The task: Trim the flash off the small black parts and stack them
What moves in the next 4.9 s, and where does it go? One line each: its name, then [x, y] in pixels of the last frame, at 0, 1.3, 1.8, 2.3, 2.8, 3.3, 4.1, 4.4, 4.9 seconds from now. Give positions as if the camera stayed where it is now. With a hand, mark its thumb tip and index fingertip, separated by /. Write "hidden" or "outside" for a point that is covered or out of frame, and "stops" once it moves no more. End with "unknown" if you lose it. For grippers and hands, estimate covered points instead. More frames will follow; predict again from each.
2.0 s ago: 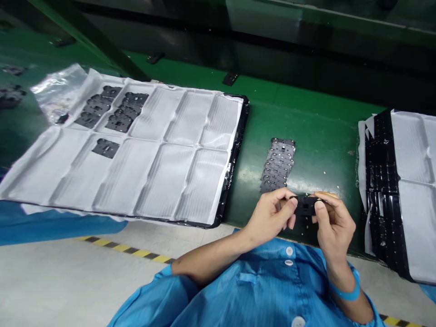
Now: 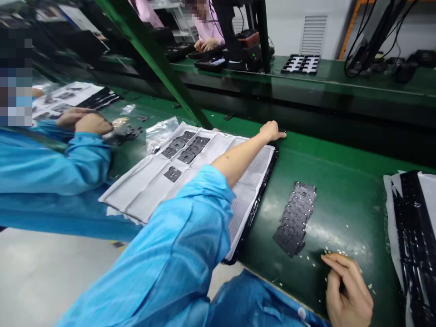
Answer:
small black plastic plate: hidden [346, 296] [351, 284] [358, 290] [355, 286] [347, 275] [329, 278] [329, 278] [326, 273]
right hand: [332, 266]/[320, 261] [331, 264]/[326, 264] [341, 263]/[337, 258] [345, 265]/[336, 261] [344, 266]/[335, 261] [345, 265]/[339, 270] [334, 269]/[328, 288] stops

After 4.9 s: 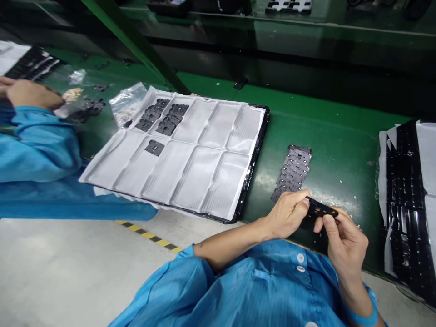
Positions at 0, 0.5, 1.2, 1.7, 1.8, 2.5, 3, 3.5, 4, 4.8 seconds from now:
small black plastic plate: [320, 209] [320, 209] [319, 207] [325, 206] [328, 204] [328, 208] [324, 209] [325, 215] [325, 215] [320, 215]
left hand: [310, 200]/[300, 210] [310, 200]/[300, 210] [308, 200]/[299, 210] [305, 215]/[307, 213] [308, 213]/[314, 209] [321, 204]/[320, 210] [317, 200]/[313, 211] [321, 204]/[312, 215] [321, 205]/[314, 217] [318, 206]/[307, 216]
right hand: [324, 216]/[318, 231] [325, 215]/[319, 229] [323, 213]/[316, 227] [332, 210]/[325, 218] [335, 210]/[327, 216] [333, 213]/[325, 223] [327, 216]/[321, 222] [335, 214]/[328, 210] [338, 213]/[328, 212] [330, 213]/[321, 209]

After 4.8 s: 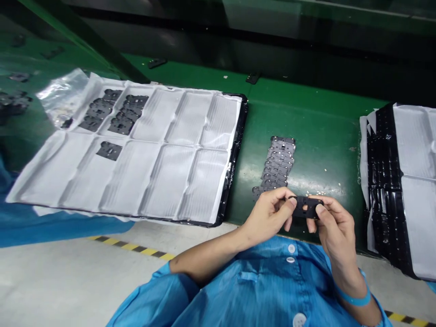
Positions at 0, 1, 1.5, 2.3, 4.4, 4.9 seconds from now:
small black plastic plate: [262, 190] [273, 199] hidden hidden hidden hidden
small black plastic plate: [306, 207] [283, 217] [270, 199] [269, 186] hidden hidden
left hand: [303, 199]/[293, 209] [265, 199]/[269, 196] [259, 186]/[265, 187] [262, 186]/[261, 178] unknown
right hand: [316, 204]/[307, 200] [295, 217]/[292, 217] [280, 201]/[277, 195] [280, 194]/[276, 186] [328, 243]/[321, 239] [281, 193]/[277, 187]

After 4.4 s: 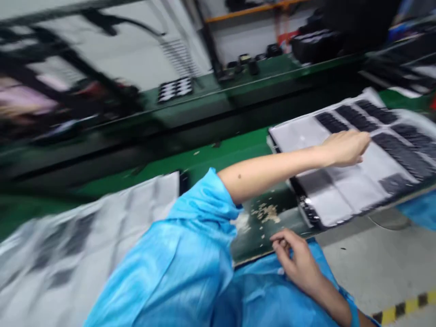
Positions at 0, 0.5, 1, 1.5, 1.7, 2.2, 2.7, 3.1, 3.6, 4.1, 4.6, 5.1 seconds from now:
small black plastic plate: hidden [204, 229] [207, 223] [306, 174] [373, 168] [380, 178] [404, 177] hidden hidden hidden hidden hidden
small black plastic plate: hidden [216, 225] [226, 217] [300, 220] [291, 232] [294, 234] [376, 202] [390, 171] [382, 176] hidden hidden hidden
small black plastic plate: hidden hidden hidden hidden hidden hidden hidden hidden hidden hidden [206, 219] [210, 196]
small black plastic plate: hidden hidden hidden hidden hidden hidden hidden hidden hidden hidden [217, 215] [224, 200]
small black plastic plate: hidden hidden hidden hidden hidden hidden hidden hidden hidden hidden [220, 214] [229, 202]
right hand: [274, 245]/[268, 247] [225, 228]/[220, 225] [222, 221]/[219, 222] [293, 222]/[287, 222] [288, 236]/[287, 244] [289, 240]/[290, 247] [365, 203]/[351, 210] [357, 200]/[357, 191] [340, 212]/[333, 207] [299, 243]/[292, 237] [224, 220]/[215, 213] [226, 202]/[230, 208]

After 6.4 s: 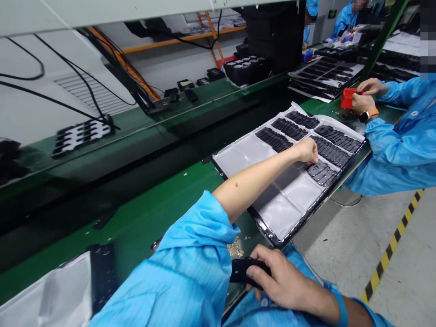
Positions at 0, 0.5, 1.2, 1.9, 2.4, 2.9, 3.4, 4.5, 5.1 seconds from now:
small black plastic plate: [243, 270] [304, 192] [314, 165] [313, 166] hidden hidden hidden hidden hidden
small black plastic plate: [247, 272] [304, 210] [292, 223] [302, 207] [313, 171] [310, 163] [308, 163] hidden hidden
small black plastic plate: hidden hidden hidden hidden hidden hidden hidden [174, 263] [218, 186]
small black plastic plate: hidden hidden hidden hidden hidden hidden hidden [184, 260] [221, 255]
small black plastic plate: hidden hidden hidden hidden hidden hidden hidden [182, 262] [223, 257]
left hand: [316, 162]/[316, 159] [302, 199]/[294, 193] [315, 160]/[313, 156] [316, 158]/[307, 163] [312, 163]/[309, 162] [313, 157]/[310, 153] [294, 153]/[294, 150] [179, 269]/[178, 267] [223, 181]/[224, 179]
right hand: [243, 270]/[251, 275] [307, 200]/[301, 202] [288, 219]/[283, 212] [295, 207]/[293, 201] [297, 190]/[304, 179] [287, 208]/[289, 194] [281, 229]/[277, 220] [170, 273]/[169, 268] [214, 258]/[222, 268]

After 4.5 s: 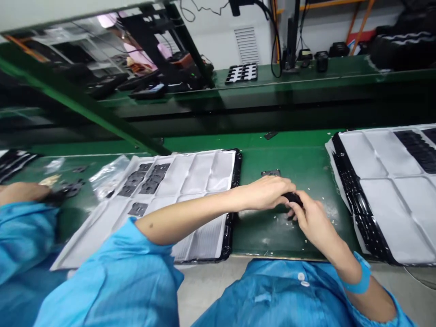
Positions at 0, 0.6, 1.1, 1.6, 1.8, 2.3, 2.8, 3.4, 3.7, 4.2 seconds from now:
small black plastic plate: [289, 196] [381, 166] outside outside outside outside hidden hidden hidden hidden
small black plastic plate: [293, 199] [332, 220] [335, 246] [338, 247] [343, 247] outside outside outside outside hidden
small black plastic plate: [294, 200] [340, 224] [344, 250] [348, 251] [354, 251] outside outside outside outside outside
left hand: [288, 202]/[287, 200] [396, 166]/[383, 163] outside outside outside outside outside outside outside outside
right hand: [290, 201]/[286, 196] [342, 221]/[329, 229] [343, 249]/[335, 255] [347, 253]/[342, 253] [354, 251]/[345, 250] outside/[429, 247] outside outside outside outside

